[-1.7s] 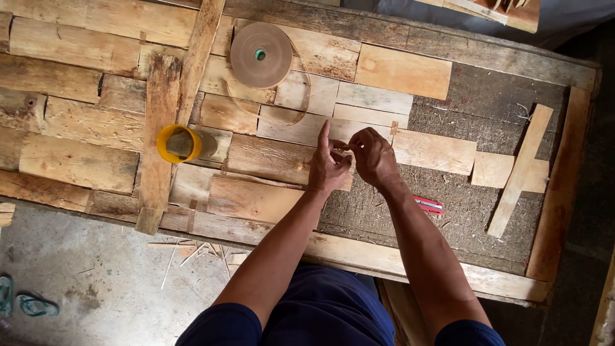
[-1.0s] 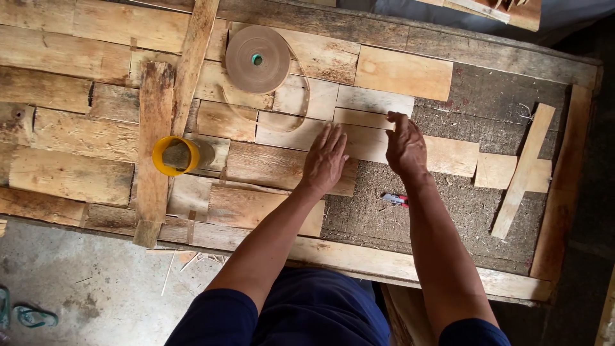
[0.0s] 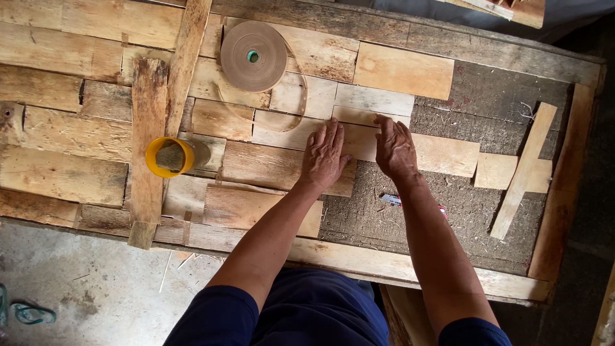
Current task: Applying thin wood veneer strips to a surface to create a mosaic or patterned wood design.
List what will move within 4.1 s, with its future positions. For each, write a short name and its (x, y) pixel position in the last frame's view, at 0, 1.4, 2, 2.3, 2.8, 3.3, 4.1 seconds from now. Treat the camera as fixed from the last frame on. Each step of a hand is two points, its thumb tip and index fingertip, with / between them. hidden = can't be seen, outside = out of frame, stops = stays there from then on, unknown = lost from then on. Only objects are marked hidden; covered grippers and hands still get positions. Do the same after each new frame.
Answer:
small piece of brown tape: (374, 121) (333, 106) (336, 102) (350, 92) (358, 101) (353, 102) (402, 89)
right hand: (382, 131)/(379, 119) (337, 95)/(336, 95) (339, 93)/(341, 96) (356, 83)/(357, 86) (367, 93)/(364, 97) (357, 100)/(356, 100) (416, 88)/(410, 86)

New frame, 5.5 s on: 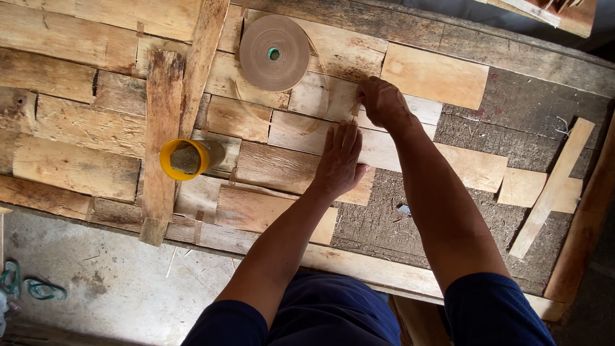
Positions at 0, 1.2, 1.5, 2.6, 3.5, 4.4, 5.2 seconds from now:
left hand: (370, 169)/(358, 130) (370, 168)/(358, 130) (369, 167)/(357, 129) (367, 167)/(356, 129) (366, 169)/(358, 131) (360, 142)/(360, 110) (374, 146)/(364, 100)
right hand: (358, 100)/(360, 96) (357, 106)/(359, 91) (352, 110)/(370, 86) (353, 106)/(372, 94) (370, 109)/(373, 105) (363, 135)/(381, 106) (364, 133)/(380, 104)

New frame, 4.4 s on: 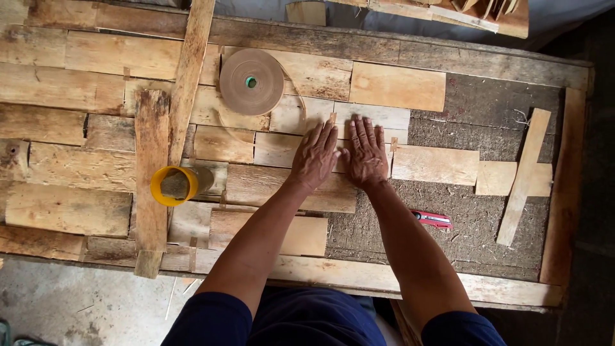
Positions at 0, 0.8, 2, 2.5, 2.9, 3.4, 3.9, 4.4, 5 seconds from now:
long narrow veneer strip: (524, 177) (524, 177) (524, 177) (524, 177) (524, 177) (524, 177) (513, 169) (410, 224) (397, 229)
left hand: (339, 154)/(335, 125) (352, 155)/(337, 116) (301, 248)/(288, 217) (268, 243)/(241, 219) (286, 199)/(261, 170) (287, 235)/(265, 210) (339, 283)/(317, 261) (399, 266)/(377, 241) (359, 235)/(357, 236)
right hand: (340, 147)/(352, 118) (341, 145)/(350, 117) (340, 145)/(353, 117) (371, 163)/(387, 139) (389, 265)/(405, 246) (453, 256)/(478, 247) (505, 220)/(515, 215) (485, 258)/(479, 242) (511, 184)/(500, 161)

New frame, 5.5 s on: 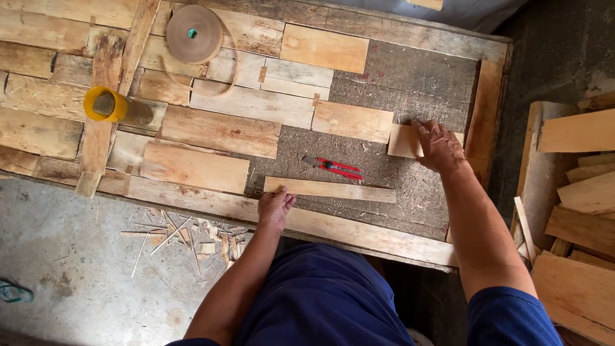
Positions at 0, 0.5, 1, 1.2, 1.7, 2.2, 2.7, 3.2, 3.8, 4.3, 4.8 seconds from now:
short light veneer rectangle: (426, 143) (424, 146) (425, 146) (428, 145) (437, 143) (423, 160) (411, 153) stops
left hand: (285, 186)/(284, 189) (287, 187)/(291, 193) (285, 188)/(286, 195) (283, 186)/(285, 199) (286, 180)/(276, 199) (236, 130)/(231, 127) (225, 114)/(210, 96) (227, 113)/(210, 97) (229, 114)/(210, 96) (230, 114)/(209, 98) (221, 106)/(189, 91)
right hand: (417, 159)/(415, 122) (419, 165)/(414, 123) (422, 164)/(420, 128) (420, 162)/(417, 125) (435, 165)/(412, 126) (425, 159)/(408, 142) (358, 132)/(365, 103) (340, 127)/(346, 96) (339, 125)/(344, 97) (340, 126)/(343, 96) (336, 122)/(337, 90)

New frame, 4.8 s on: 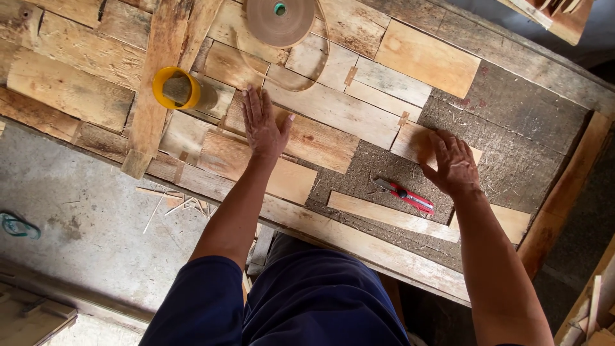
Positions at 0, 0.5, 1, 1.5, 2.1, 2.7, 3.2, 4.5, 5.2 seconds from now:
long whitish veneer plank: (332, 108) (332, 108) (332, 108) (332, 108) (330, 108) (322, 107) (322, 107) (319, 109) (316, 104)
left hand: (293, 114)/(260, 87) (292, 113)/(266, 86) (292, 114)/(266, 88) (293, 115)/(264, 88) (292, 114)/(265, 88) (289, 113)/(250, 87) (290, 115)/(254, 91) (293, 118)/(246, 90) (287, 109)/(251, 93)
right hand: (420, 165)/(433, 130) (420, 166)/(434, 130) (420, 166)/(438, 127) (359, 144)/(359, 137) (373, 146)/(362, 139) (367, 143)/(368, 107) (368, 144)/(368, 104) (373, 144)/(370, 109) (368, 140)/(368, 111)

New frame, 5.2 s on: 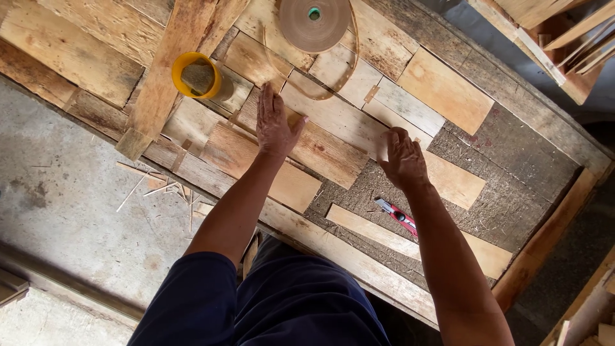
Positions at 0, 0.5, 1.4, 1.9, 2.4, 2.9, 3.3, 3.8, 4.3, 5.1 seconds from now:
roll of brown paper tape: (314, 15) (314, 15) (310, 3) outside (281, 2) stops
left hand: (307, 116)/(274, 92) (303, 100)/(288, 79) (307, 40)/outside (276, 18)/outside (313, 80)/(311, 73) (311, 80)/(308, 72) (311, 76)/(309, 74) (315, 75)/(312, 66) (370, 147)/(365, 113) (326, 134)/(302, 107)
right hand: (381, 163)/(387, 134) (375, 138)/(384, 117) (355, 126)/(363, 109) (364, 111)/(375, 93) (358, 103)/(372, 76) (357, 103)/(374, 72) (357, 104)/(373, 74) (382, 101)/(395, 80) (456, 153)/(468, 142) (400, 193)/(426, 166)

